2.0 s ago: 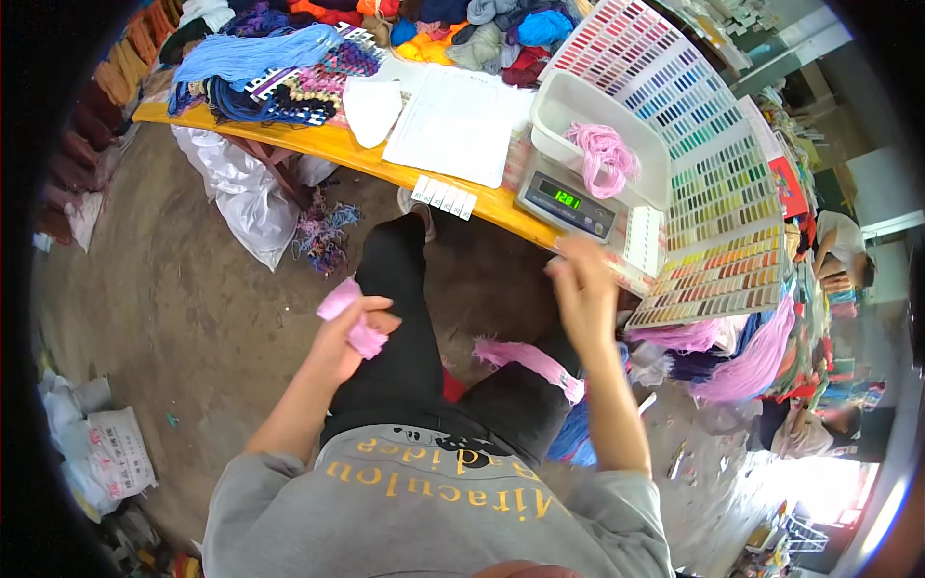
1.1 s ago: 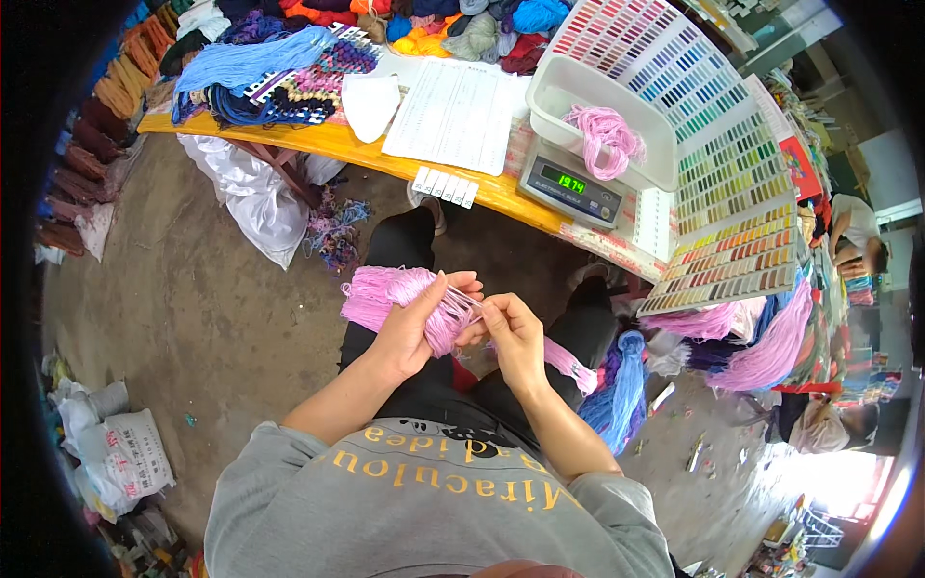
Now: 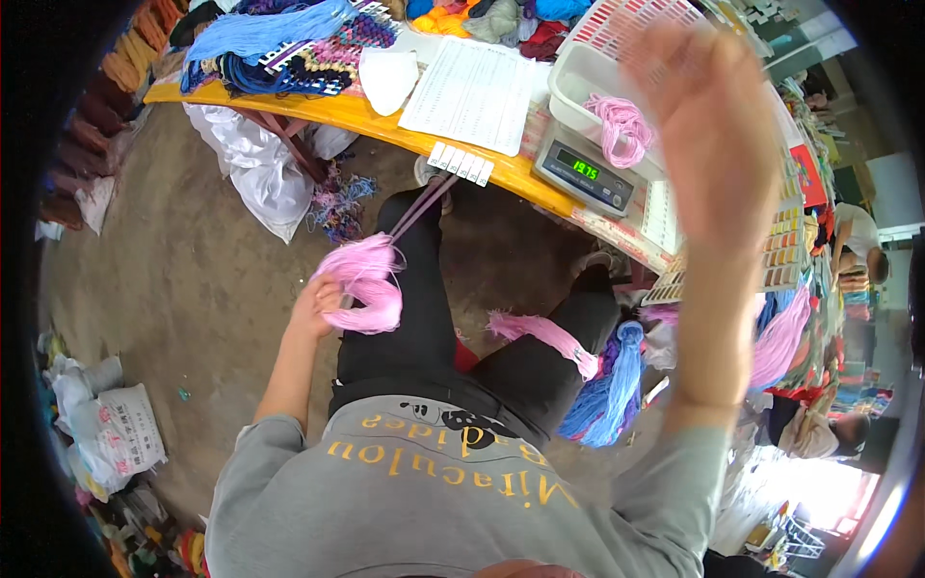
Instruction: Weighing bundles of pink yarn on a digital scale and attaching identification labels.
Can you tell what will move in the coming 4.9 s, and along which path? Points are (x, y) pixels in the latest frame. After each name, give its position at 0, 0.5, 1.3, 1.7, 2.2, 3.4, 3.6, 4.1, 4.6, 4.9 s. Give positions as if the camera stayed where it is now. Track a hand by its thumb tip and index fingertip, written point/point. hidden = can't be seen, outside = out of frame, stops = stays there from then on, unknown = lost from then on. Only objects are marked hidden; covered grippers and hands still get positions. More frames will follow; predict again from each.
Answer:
large pink yarn skein: (364, 277) (297, 330) (385, 274) (384, 278) (405, 276) (419, 276) (414, 274) (402, 282) (434, 301) (431, 304)
small pink yarn bundle: (622, 127) (622, 127) (622, 127) (622, 127) (622, 127) (622, 127) (622, 127) (622, 126) (517, 271) (559, 335)
white numbered label: (484, 172) (484, 172) (484, 172) (484, 175) (466, 258) (515, 257) (500, 247) (486, 298) (507, 369) (521, 341)
left hand: (330, 272)/(324, 284) (325, 278)/(337, 278) (426, 278)/(449, 299) (428, 278)/(447, 302) (452, 256)/(469, 262) (457, 261)/(494, 260) (446, 253)/(479, 249) (465, 297)/(468, 287) (500, 367)/(500, 360) (507, 338)/(516, 320)

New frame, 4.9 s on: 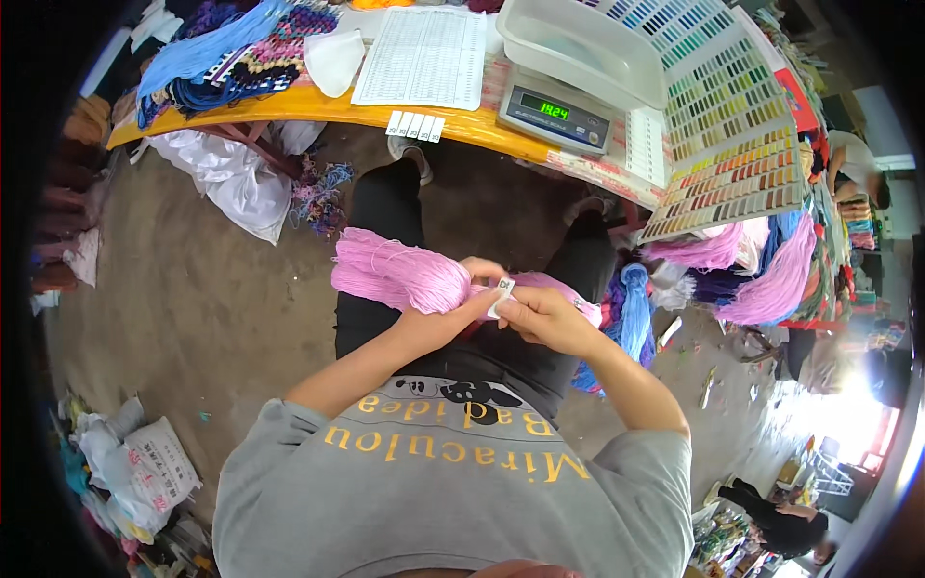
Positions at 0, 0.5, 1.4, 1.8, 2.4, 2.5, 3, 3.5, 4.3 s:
large pink yarn skein: (408, 275) (417, 280) (397, 277) (344, 247) (371, 227) (356, 224) (349, 267) (400, 271) (407, 267)
small pink yarn bundle: (538, 285) (511, 277) (535, 297) (542, 281) (560, 296) (548, 295) stops
white numbered label: (500, 298) (509, 309) hidden hidden (587, 315) (581, 314) hidden hidden hidden
left hand: (494, 297)/(500, 277) (498, 311)/(497, 306) (497, 304)/(503, 295) (365, 231)/(388, 212) (383, 200)/(400, 189) (358, 184)/(374, 175) (375, 254)/(393, 257) (450, 270)/(467, 267) (446, 277)/(459, 266)
right hand: (500, 312)/(503, 328) (517, 308)/(526, 308) (508, 312)/(514, 328) (653, 318)/(650, 329) (681, 355)/(678, 357) (646, 360)/(650, 358) (534, 294)/(526, 287) (461, 291)/(456, 299) (471, 302)/(458, 313)

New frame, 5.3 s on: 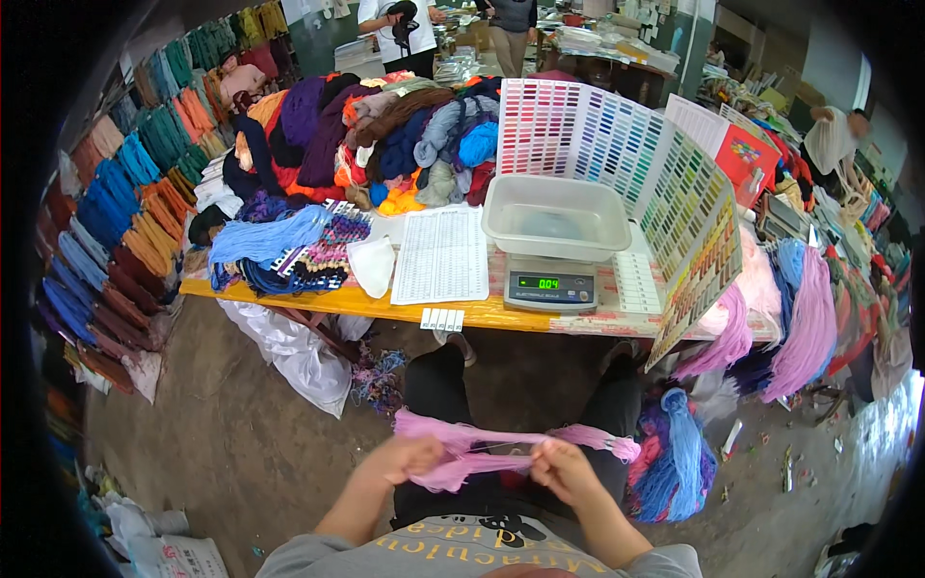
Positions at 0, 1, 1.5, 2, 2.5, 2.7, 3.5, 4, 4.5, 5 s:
large pink yarn skein: (434, 441) (299, 460) (292, 458) (359, 442) (341, 432) (376, 420) (435, 411) (435, 413) (430, 409) (428, 408)
small pink yarn bundle: (509, 449) (641, 447) (632, 219) (586, 102) (553, 232) stops
left hand: (434, 441)/(430, 454) (201, 442)/(205, 433) (285, 419)/(296, 412) (304, 425)/(315, 419) (343, 411)/(366, 409) (402, 406)/(424, 408) (462, 398)/(491, 398) (461, 398)/(486, 397) (455, 392)/(480, 390) (452, 390)/(480, 389)
right hand: (546, 446)/(538, 456) (769, 405)/(760, 407) (771, 10)/(738, 21) unknown

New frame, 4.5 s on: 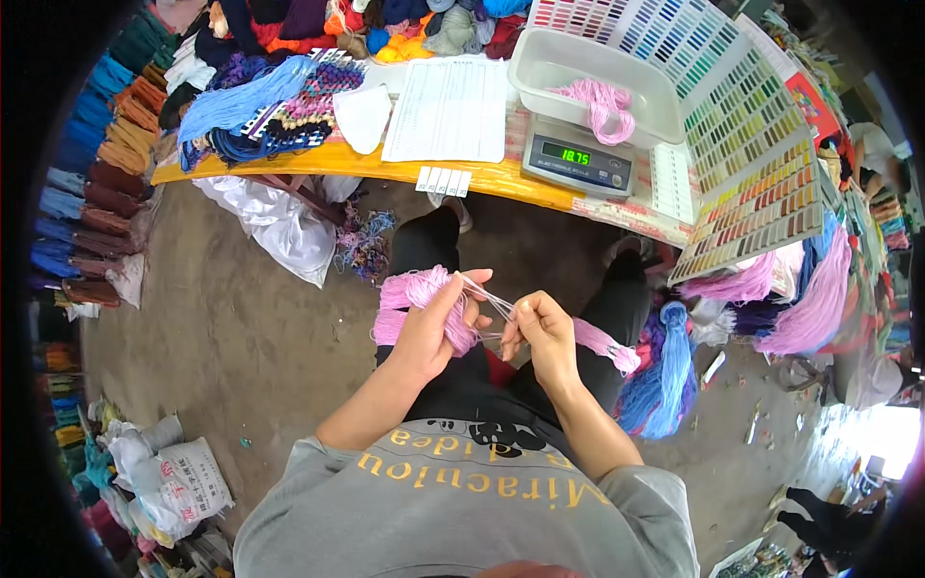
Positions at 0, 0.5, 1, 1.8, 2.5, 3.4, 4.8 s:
large pink yarn skein: (422, 296) (419, 296) (409, 301) (372, 376) (367, 327) (399, 309) (402, 304)
white numbered label: (464, 184) (464, 184) (464, 184) (464, 184) (464, 184) (464, 192) (472, 290)
left hand: (456, 277)/(486, 276) (452, 275)/(485, 276) (435, 306)/(457, 320) (349, 322)/(360, 322) (357, 298)/(383, 278) (421, 272)/(450, 272) (471, 296)/(466, 291)
right hand: (523, 304)/(513, 318) (525, 303)/(514, 320) (534, 297)/(529, 306) unknown

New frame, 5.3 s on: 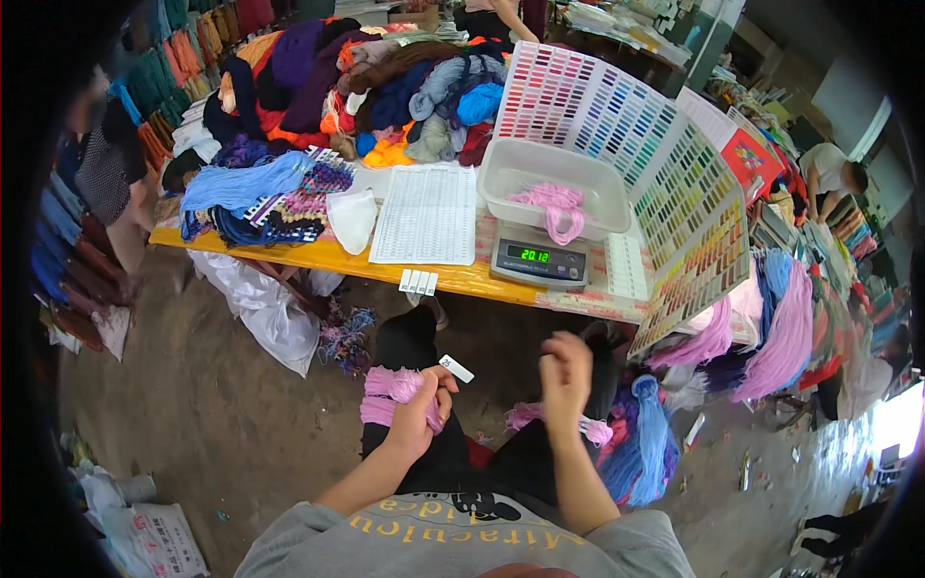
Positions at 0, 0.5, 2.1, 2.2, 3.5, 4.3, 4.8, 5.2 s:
large pink yarn skein: (396, 390) (402, 390) (406, 395) (406, 395) (403, 394) (408, 388) (411, 390) (415, 392)
white numbered label: (457, 368) (463, 371) (481, 376) (484, 378) (468, 375) (475, 371) stops
left hand: (429, 375)/(450, 376) (439, 377)/(455, 382) (446, 381)/(469, 379) (447, 383)/(471, 382) (439, 378)/(461, 381) (443, 373)/(466, 378) (439, 373)/(467, 372) (442, 374)/(468, 368)
right hand: (546, 359)/(552, 347) (623, 344)/(652, 323) (475, 406)/(470, 398) (471, 408)/(467, 401) (583, 312)/(583, 300) (574, 318)/(575, 303) (542, 357)/(540, 344) (517, 380)/(512, 372)

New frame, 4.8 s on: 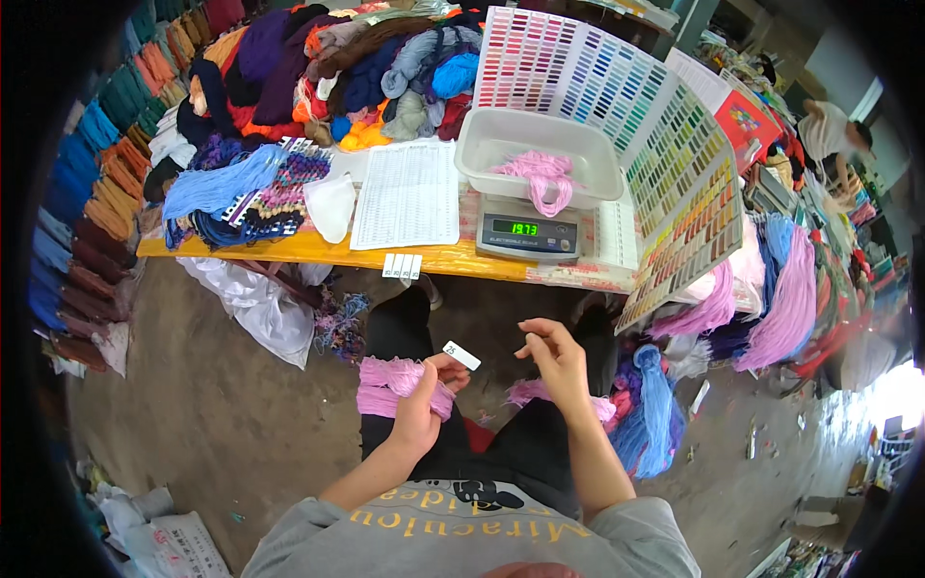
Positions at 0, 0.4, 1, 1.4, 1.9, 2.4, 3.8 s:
white numbered label: (461, 355) (462, 351) (465, 347) (471, 346) (474, 350) (472, 351) (510, 397)
left hand: (426, 363)/(455, 359) (428, 364)/(456, 354) (432, 361)/(461, 351) (438, 361)/(465, 351) (440, 365)/(469, 357) (437, 364)/(467, 358) (461, 388)/(502, 406)
right hand: (532, 338)/(529, 324) (508, 364)/(503, 356) (506, 363)/(500, 355) (497, 369)/(490, 363) (471, 386)/(469, 386) (483, 382)/(480, 387) (546, 224)/(553, 204)

